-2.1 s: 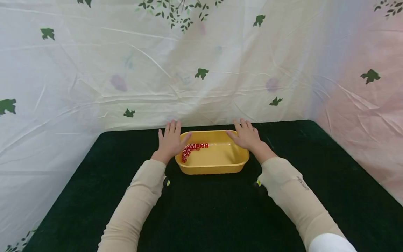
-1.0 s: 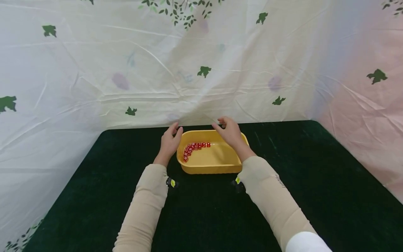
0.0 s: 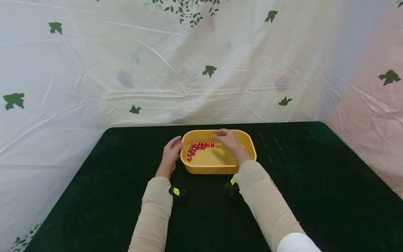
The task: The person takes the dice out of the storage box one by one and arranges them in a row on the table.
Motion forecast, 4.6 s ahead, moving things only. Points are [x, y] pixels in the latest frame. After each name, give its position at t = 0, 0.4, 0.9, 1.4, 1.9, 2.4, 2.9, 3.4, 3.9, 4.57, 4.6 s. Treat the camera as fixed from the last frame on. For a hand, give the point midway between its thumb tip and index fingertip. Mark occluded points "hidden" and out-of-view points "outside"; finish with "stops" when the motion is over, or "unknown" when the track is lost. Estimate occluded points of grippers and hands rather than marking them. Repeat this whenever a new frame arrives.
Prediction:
red die with white pips: [212, 145] [212, 145] [212, 145] [212, 146] [211, 146] [211, 146] [212, 145] [211, 145] [212, 138] [222, 129] [223, 128]
right hand: [214, 134] [213, 138] [210, 141] [211, 145] [211, 146] [211, 148] [211, 147] [211, 146] [212, 140] [221, 130] [222, 129]

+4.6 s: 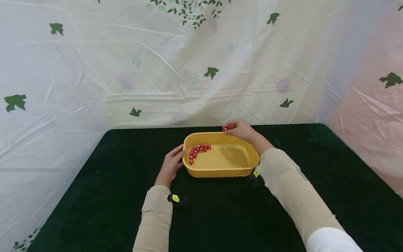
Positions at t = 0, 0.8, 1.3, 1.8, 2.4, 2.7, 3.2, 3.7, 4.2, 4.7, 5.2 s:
red die with white pips: [225, 129] [255, 127] [260, 138] [261, 148] [260, 154] stops
right hand: [225, 130] [254, 129] [259, 139] [261, 148] [260, 154] [260, 155] [260, 156] [259, 155] [259, 155] [263, 146] [254, 127]

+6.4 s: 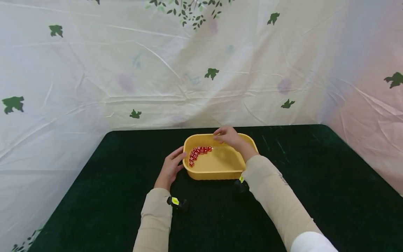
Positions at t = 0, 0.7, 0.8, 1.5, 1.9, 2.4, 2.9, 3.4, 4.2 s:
red die with white pips: [210, 149] [210, 149] [210, 149] [210, 148] [210, 150] [210, 151] [210, 151] [210, 146] [229, 134]
right hand: [214, 137] [210, 144] [210, 145] [210, 149] [210, 152] [210, 152] [210, 153] [210, 147] [229, 136]

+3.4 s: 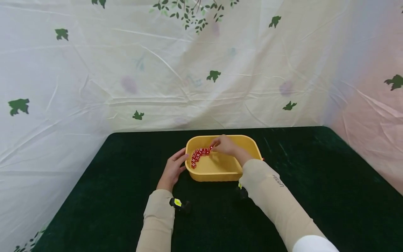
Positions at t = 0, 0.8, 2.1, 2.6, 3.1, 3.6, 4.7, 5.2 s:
red die with white pips: [212, 148] [230, 136] [262, 145] [266, 154] [266, 158] stops
right hand: [211, 149] [231, 138] [264, 144] [268, 153] [268, 157] [266, 159] [267, 154] [266, 143]

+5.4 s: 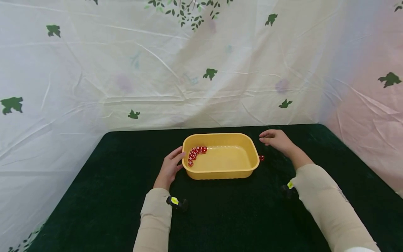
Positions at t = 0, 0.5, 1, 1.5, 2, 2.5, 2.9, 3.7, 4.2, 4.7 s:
right hand: [261, 138] [248, 132] [232, 133] [215, 139] [201, 146] [193, 155] [191, 161] stops

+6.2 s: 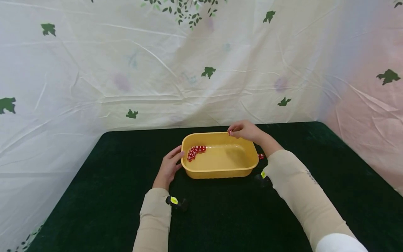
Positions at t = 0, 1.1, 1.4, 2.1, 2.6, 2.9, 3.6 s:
red die with white pips: [230, 132] [264, 131] [267, 137] [267, 149] [266, 154] stops
right hand: [230, 133] [263, 131] [266, 137] [267, 149] [266, 153] stops

